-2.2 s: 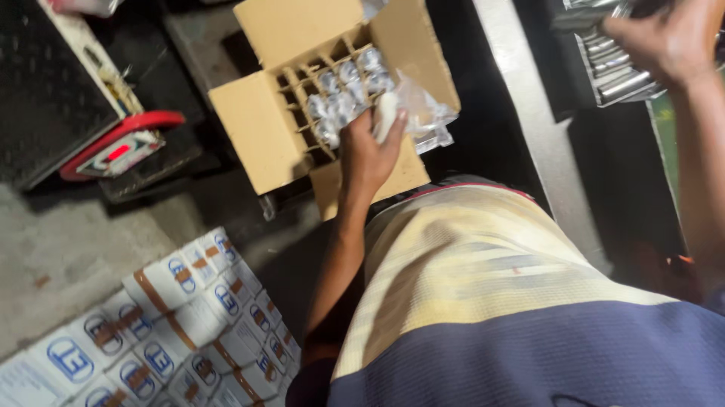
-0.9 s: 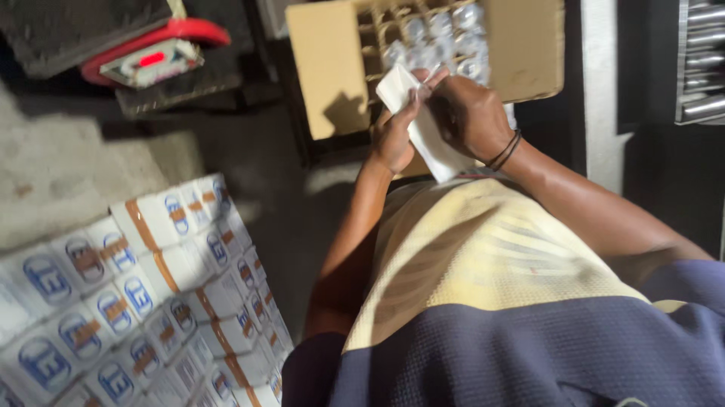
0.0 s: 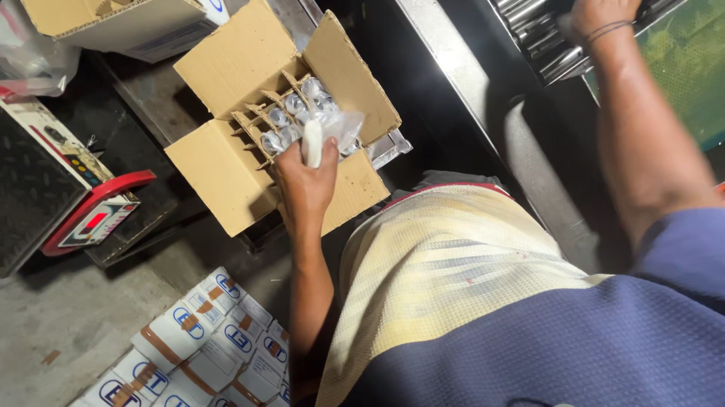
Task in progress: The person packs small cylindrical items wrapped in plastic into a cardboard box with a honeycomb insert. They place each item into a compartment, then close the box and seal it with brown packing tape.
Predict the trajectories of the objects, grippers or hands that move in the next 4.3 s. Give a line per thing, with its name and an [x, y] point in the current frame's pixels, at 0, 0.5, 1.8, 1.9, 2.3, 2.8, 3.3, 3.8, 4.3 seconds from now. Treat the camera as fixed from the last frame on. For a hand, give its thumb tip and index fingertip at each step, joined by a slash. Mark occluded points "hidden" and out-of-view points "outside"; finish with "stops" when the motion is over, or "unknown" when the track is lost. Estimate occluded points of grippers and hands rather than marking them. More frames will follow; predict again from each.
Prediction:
white stack of plastic bags: [313, 144] [333, 142] [299, 210] [312, 185] [352, 133] [316, 155] [332, 153] [379, 140] [300, 225]
clear plastic bag: [341, 128] [357, 120] hidden hidden hidden hidden hidden hidden hidden
steel cylindrical part: hidden hidden hidden hidden hidden hidden [596, 12] [345, 130] [298, 160]
clear plastic bag: hidden hidden hidden [303, 165] [370, 138] [346, 140] [370, 142] [334, 137] [298, 160]
left hand: [332, 141]/[320, 152] [347, 133]/[343, 131] [285, 189]/[288, 177] [289, 177]/[296, 161] [359, 136]/[356, 128] [336, 149]/[325, 156] [349, 145]/[342, 152] [363, 139]/[361, 128] [282, 202]/[288, 197]

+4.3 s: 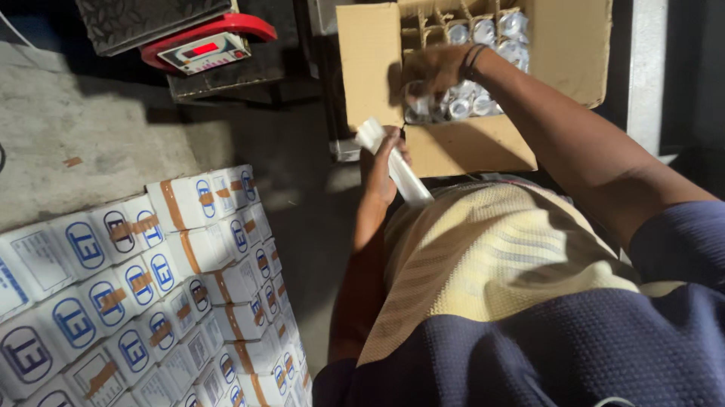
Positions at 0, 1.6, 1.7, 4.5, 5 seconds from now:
white stack of plastic bags: [394, 163] [486, 107] [486, 100] [477, 93] [455, 117]
clear plastic bag: hidden hidden hidden [521, 94] [489, 88]
left hand: [393, 131]/[396, 130] [515, 106]/[495, 111] [512, 97]/[497, 98] [504, 88]/[489, 90] [465, 76]/[473, 76]

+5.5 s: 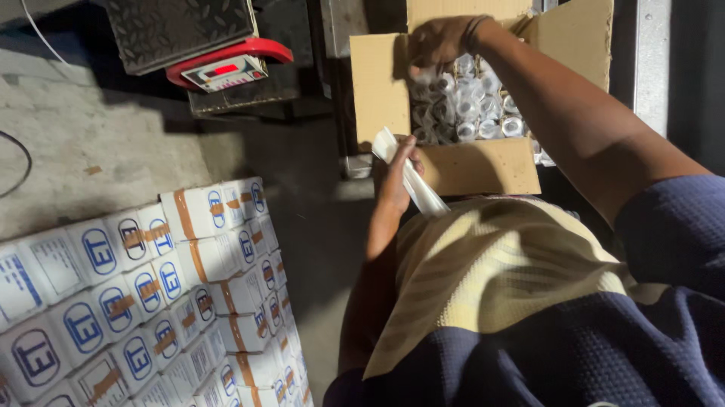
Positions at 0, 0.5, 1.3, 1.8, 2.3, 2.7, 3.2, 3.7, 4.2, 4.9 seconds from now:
white stack of plastic bags: [408, 174] [448, 157] [490, 160] [445, 124] [477, 126] [501, 161] [417, 168] [408, 176] [406, 172] [432, 150]
steel cylindrical part: hidden hidden hidden hidden outside [544, 116] [479, 120] [444, 47] [447, 60] hidden
clear plastic bag: hidden [457, 128] [519, 144] [490, 124] [513, 113] [495, 109] [465, 112] [440, 53] [447, 63] hidden
left hand: [413, 139]/[412, 139] [433, 124]/[441, 116] [513, 123]/[506, 132] [475, 126]/[454, 131] [497, 121]/[485, 124] [503, 158]/[508, 143] [421, 129]/[428, 134] [409, 146]/[407, 146] [408, 145]/[406, 142] [452, 118]/[449, 114]
right hand: [414, 78]/[407, 53] [473, 113]/[477, 113] [550, 134]/[547, 94] unknown

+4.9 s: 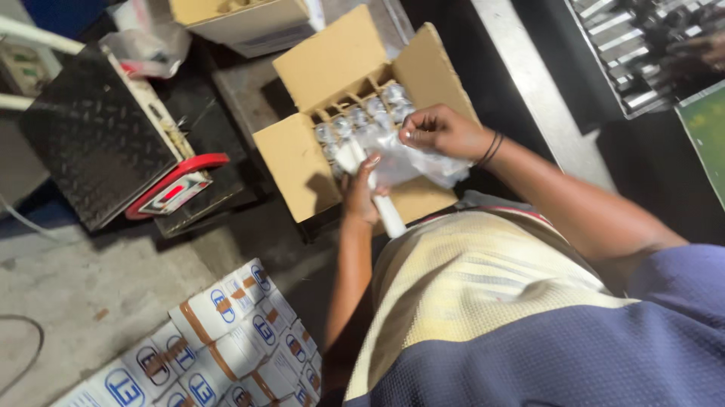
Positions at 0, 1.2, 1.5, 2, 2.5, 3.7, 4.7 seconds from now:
white stack of plastic bags: [372, 189] [375, 175] [381, 181] [357, 219] [349, 226] [375, 184] [365, 168]
steel cylindrical part: hidden outside [436, 146] [402, 181] [334, 117] [314, 112] [314, 112]
clear plastic bag: [410, 162] [401, 163] [404, 148] [389, 182] [326, 113] [314, 112] [314, 112]
clear plastic bag: hidden hidden hidden hidden hidden [414, 151] [396, 141]
left hand: [374, 157]/[374, 153] [395, 160]/[388, 176] [396, 156]/[397, 165] [344, 189]/[351, 195] [341, 207]/[347, 198] [383, 148]/[380, 147] [386, 153]/[380, 163]
right hand: [403, 144]/[409, 143] [595, 26]/[599, 11] [461, 142]/[460, 130] [409, 172]/[399, 166] [335, 145]/[319, 92] [408, 137]/[420, 141] outside

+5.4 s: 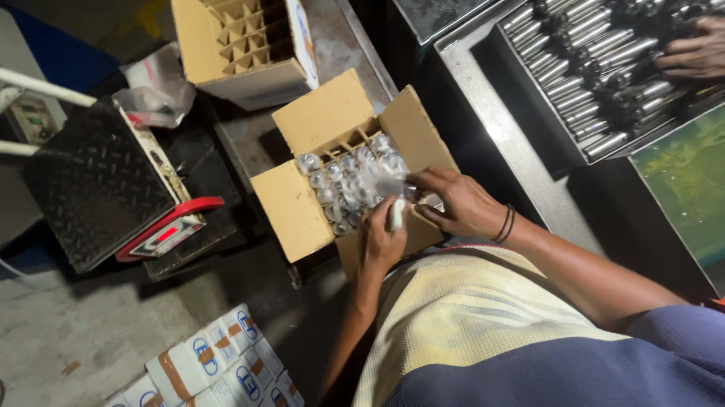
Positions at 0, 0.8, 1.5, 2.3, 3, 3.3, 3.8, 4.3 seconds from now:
white stack of plastic bags: [397, 215] [341, 263] [361, 228] [351, 207] [370, 202] [379, 219] [341, 251] [336, 264]
steel cylindrical part: [412, 192] [313, 158] [324, 153] [324, 153] [324, 153] [324, 153] [324, 153] hidden
clear plastic bag: [387, 181] [311, 159] [324, 153] [324, 153] [324, 153] [324, 153] [324, 153] hidden
steel cylindrical part: hidden hidden hidden [627, 62] [431, 186] [384, 183] [358, 158] [338, 140]
clear plastic bag: hidden hidden [379, 190] [381, 195] [388, 178] [379, 184] [352, 153] [334, 135]
left hand: [408, 205]/[406, 200] [330, 233]/[332, 236] [358, 193]/[365, 195] [371, 198]/[359, 206] [384, 189]/[382, 194] [379, 197]/[384, 194] [321, 223]/[328, 226] [314, 236]/[320, 240]
right hand: [422, 197]/[418, 185] [311, 164]/[314, 152] [390, 183]/[399, 184] [597, 71]/[625, 33] [454, 177]/[448, 187] [400, 188]/[392, 182] [363, 163]/[368, 135] [340, 165]/[335, 130]

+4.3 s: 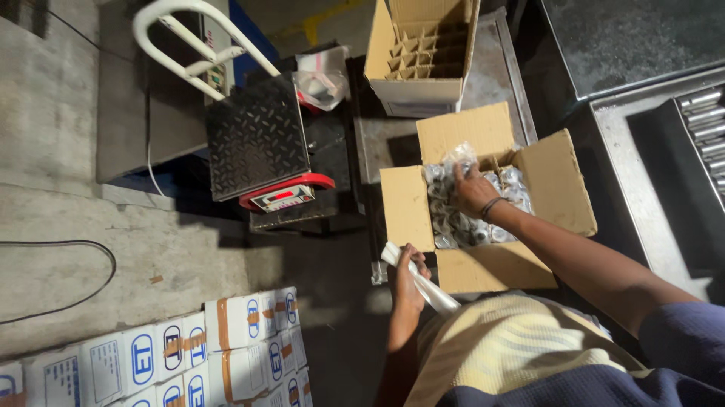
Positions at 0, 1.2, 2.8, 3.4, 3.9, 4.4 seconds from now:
white stack of plastic bags: [419, 279] [469, 261] [482, 240] [488, 268] [446, 280] [472, 279]
clear plastic bag: [462, 162] [471, 176] [471, 176] [471, 176] hidden hidden
steel cylindrical part: hidden hidden [715, 166] [517, 235] [482, 179] [493, 172]
clear plastic bag: hidden [473, 242] [521, 220] [513, 234] [473, 180] [493, 172]
left hand: [409, 245]/[412, 251] [454, 231]/[457, 222] [505, 236]/[493, 244] [503, 254]/[508, 247] [451, 256]/[446, 256] [467, 248]/[469, 243]
right hand: [452, 190]/[459, 159] [488, 232]/[490, 227] [703, 168]/outside [526, 244]/[519, 225] [484, 192]/[491, 178] [513, 225]/[518, 230]

